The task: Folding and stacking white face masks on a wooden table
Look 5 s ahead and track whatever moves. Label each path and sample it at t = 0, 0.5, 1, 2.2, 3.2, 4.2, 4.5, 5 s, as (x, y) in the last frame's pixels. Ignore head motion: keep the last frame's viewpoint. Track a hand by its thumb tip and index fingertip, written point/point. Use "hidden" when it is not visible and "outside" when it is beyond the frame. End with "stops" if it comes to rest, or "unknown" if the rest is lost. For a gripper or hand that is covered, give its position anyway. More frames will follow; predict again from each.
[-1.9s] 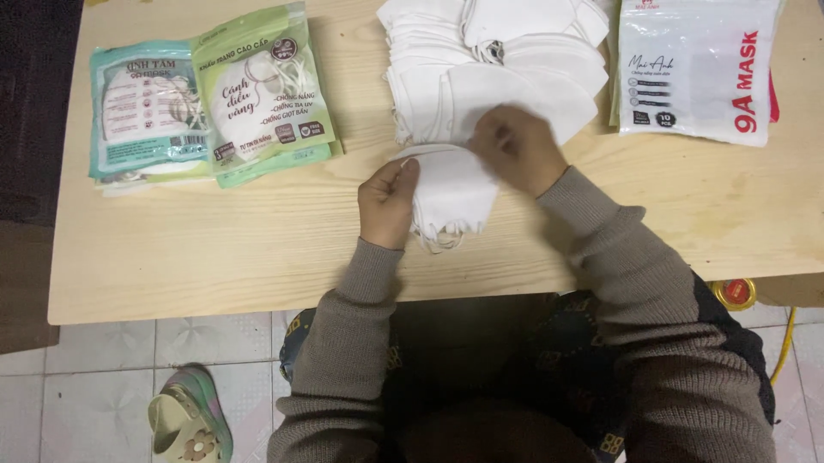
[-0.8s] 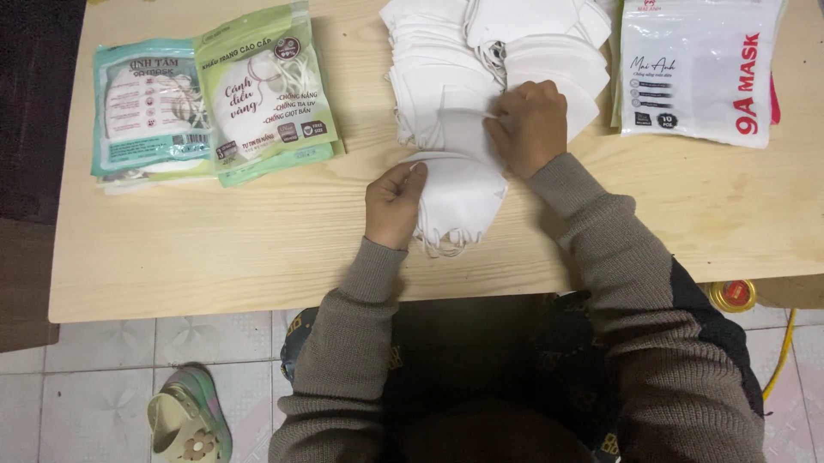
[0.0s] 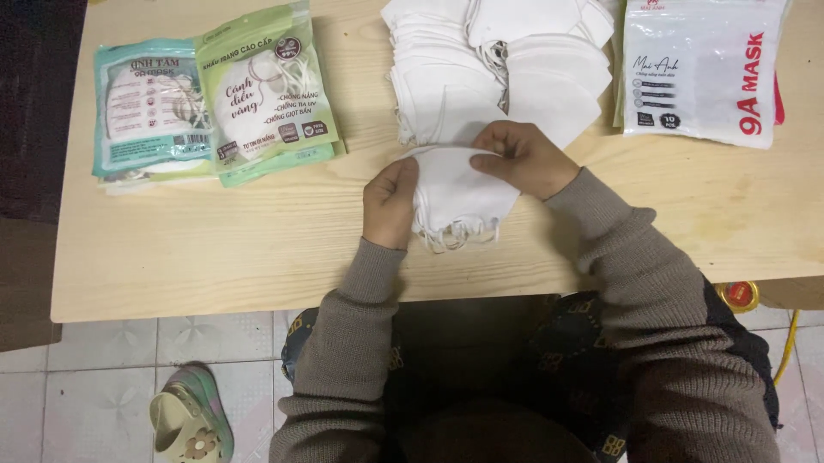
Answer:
white face mask: (469, 105) (468, 117) (466, 123) (459, 189) (453, 186) hidden hidden hidden
white face mask: (554, 103) (554, 103) (554, 103) (554, 103) (487, 101) (461, 189) stops
white face mask: hidden hidden hidden hidden hidden (557, 76) (538, 97) (526, 103)
right hand: (474, 163)/(472, 153) (482, 136)/(498, 108) (495, 115)/(501, 115) (457, 179)/(460, 168) (528, 83)/(530, 87) (511, 129)/(518, 141) (547, 109)/(558, 76) (557, 78)/(562, 78)

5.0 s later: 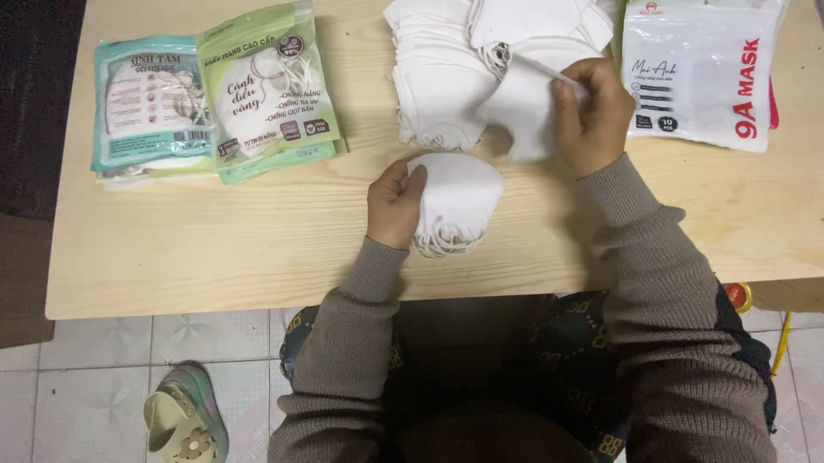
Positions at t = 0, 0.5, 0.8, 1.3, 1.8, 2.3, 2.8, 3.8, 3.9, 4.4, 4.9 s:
white face mask: (528, 105) (461, 194) (460, 195) (459, 191) (456, 195) hidden hidden hidden hidden hidden hidden
white face mask: (444, 98) (444, 98) (444, 98) (444, 98) (483, 87) (466, 183) (460, 187) (454, 187) (454, 190) stops
left hand: (420, 169)/(427, 172) (415, 169)/(421, 160) (420, 166)/(424, 156) (423, 168)/(431, 160) (420, 170)/(401, 196) (408, 164)/(416, 157) (411, 165)/(420, 162) (414, 163)/(423, 161) (414, 171)/(419, 168) (420, 174)/(410, 194) (418, 175)/(396, 196)
right hand: (558, 80)/(563, 81) (464, 169)/(463, 158) (461, 151)/(463, 146) (464, 112)/(476, 79) (509, 90)/(523, 70) (480, 163)/(480, 140) (470, 172)/(470, 150) (477, 170)/(480, 169) (467, 165)/(471, 165) (455, 110)/(467, 75) (480, 113)/(498, 73)

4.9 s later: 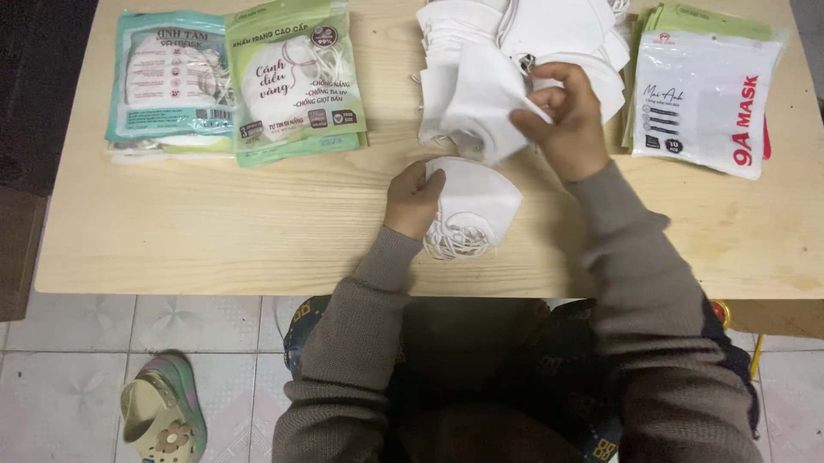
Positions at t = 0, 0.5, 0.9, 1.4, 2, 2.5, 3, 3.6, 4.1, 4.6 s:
white face mask: (489, 103) (478, 194) (473, 194) (471, 191) (476, 195) hidden hidden hidden hidden hidden
white face mask: hidden (465, 102) (465, 102) (456, 104) (518, 110) (482, 188) (475, 189) (477, 188) (476, 187) hidden
white face mask: (583, 95) (583, 95) (583, 95) (583, 95) (583, 95) (583, 95) (583, 95) (569, 102) (580, 105) (494, 192)
left hand: (438, 173)/(417, 192) (438, 162)/(448, 161) (438, 169)/(442, 167) (437, 175)/(434, 171) (436, 185)/(449, 172) (450, 165)/(451, 173) (441, 168)/(423, 195) (442, 167)/(425, 192) (438, 166)/(418, 193) (436, 155)/(452, 167)
right hand: (511, 117)/(532, 81) (499, 190)/(490, 165) (491, 193)/(482, 167) (470, 123)/(488, 86) (531, 124)/(544, 119) (493, 189)/(495, 180) (562, 112)/(574, 88) (576, 99)/(587, 89) (598, 90)/(598, 89) (492, 173)/(492, 165)

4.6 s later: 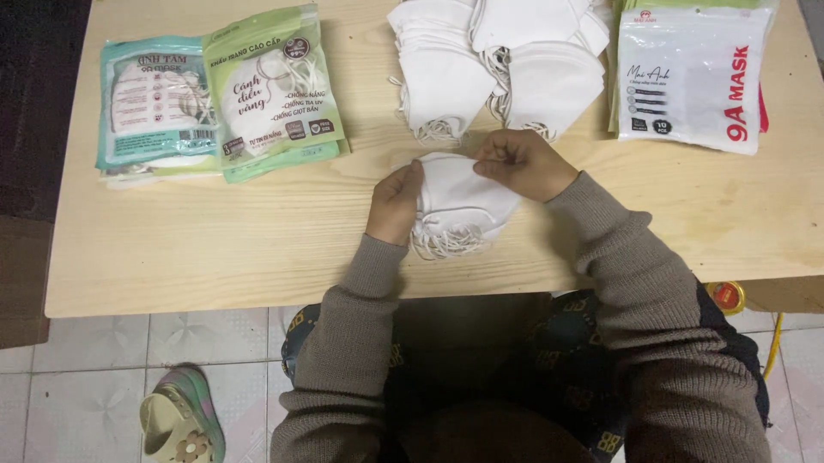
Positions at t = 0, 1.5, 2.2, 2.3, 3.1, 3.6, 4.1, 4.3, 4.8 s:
stack of white face masks: (457, 212) (449, 204) (442, 219) (442, 219) (442, 219) (442, 219) (442, 219) (438, 207) (460, 201)
white face mask: (466, 195) (445, 178) hidden hidden hidden hidden hidden hidden hidden
white face mask: (554, 86) (516, 157) (452, 169) (431, 161) (361, 140) hidden hidden hidden hidden
white face mask: (444, 86) (444, 86) (444, 86) (444, 86) (449, 72) (435, 169) (384, 144) (338, 133) (356, 138)
left hand: (418, 158)/(436, 169) (423, 165)/(421, 149) (411, 160)/(421, 147) (390, 155)/(394, 170) (311, 148)/(318, 137) (383, 150)/(391, 135) (339, 146)/(331, 128) (289, 142)/(280, 125) (306, 145)/(298, 128)
right hand: (478, 171)/(478, 163) (528, 127)/(530, 116) (477, 111)/(478, 115) (472, 98)/(470, 88) (477, 78)/(487, 66) (453, 178)/(443, 128) (453, 157)/(457, 122) (440, 194)/(453, 153) (460, 189)/(465, 154)

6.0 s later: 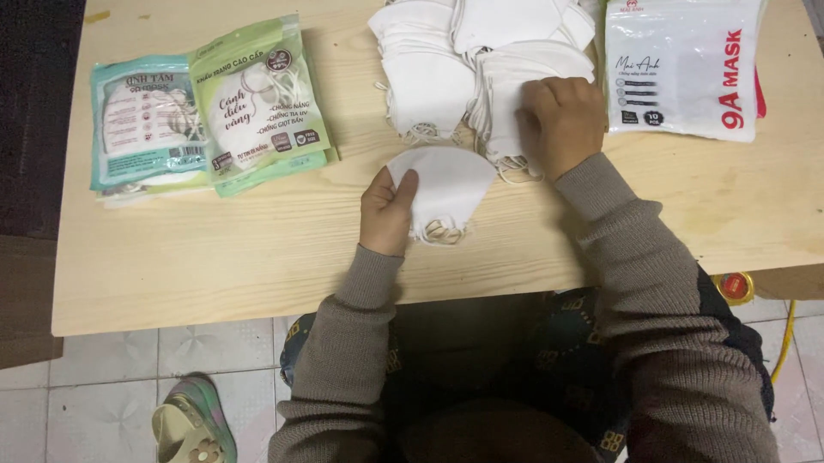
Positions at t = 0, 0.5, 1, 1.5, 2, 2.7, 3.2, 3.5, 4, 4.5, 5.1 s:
white face mask: (512, 113) (514, 125) (482, 212) (465, 208) (455, 197) (440, 194) hidden hidden hidden hidden hidden
white face mask: hidden hidden (536, 112) (536, 112) (516, 116) (504, 142) (463, 204) (463, 205) (453, 197) (455, 199) (434, 195)
white face mask: hidden hidden hidden hidden hidden hidden (540, 116) (540, 116) (527, 120) (516, 124) (501, 165)
left hand: (412, 174)/(417, 157) (414, 175)/(420, 162) (411, 173)/(418, 161) (428, 174)/(437, 163) (422, 178)/(429, 165) (410, 174)/(415, 164) (411, 170)/(423, 162) (422, 170)/(430, 164) (421, 178)/(423, 164) (422, 188)/(438, 176) (413, 175)/(418, 165)
right hand: (529, 106)/(528, 101) (529, 104)/(529, 107) (468, 182)/(463, 168) (449, 177)/(453, 165) (525, 118)/(534, 95) (511, 134)/(518, 96) (453, 185)/(451, 159) (451, 185)/(451, 160) (520, 122)/(525, 114) (533, 117)/(538, 101) (505, 147)/(514, 122)

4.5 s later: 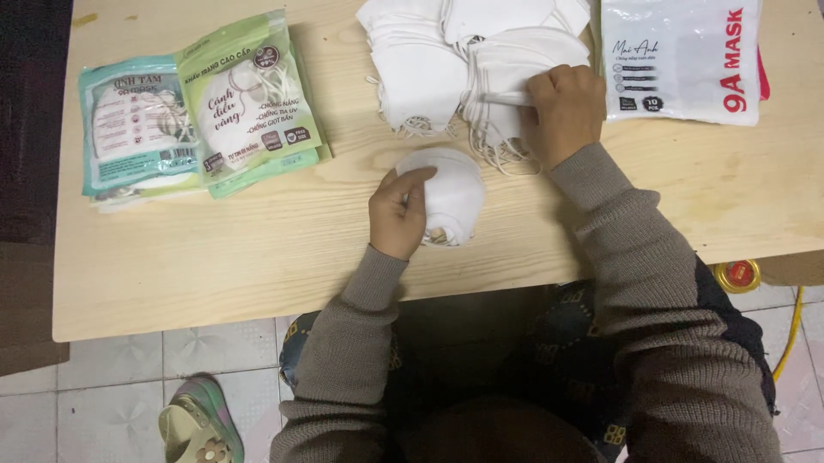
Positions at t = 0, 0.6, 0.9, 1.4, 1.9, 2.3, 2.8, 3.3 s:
white face mask: (447, 193) (426, 189) hidden hidden hidden hidden hidden hidden
white face mask: (510, 113) (493, 156) (457, 199) (454, 202) (442, 207) (462, 207) (466, 208) (461, 214)
left hand: (416, 182)/(432, 170) (406, 169)/(411, 159) (399, 163)/(420, 162) (411, 170)/(426, 166) stops
right hand: (528, 105)/(533, 89) (498, 137)/(507, 112) (461, 177)/(458, 145) (452, 176)/(447, 150) (444, 169)/(436, 167) (457, 173)/(455, 161) (460, 169)/(455, 159) (446, 169)/(445, 163)

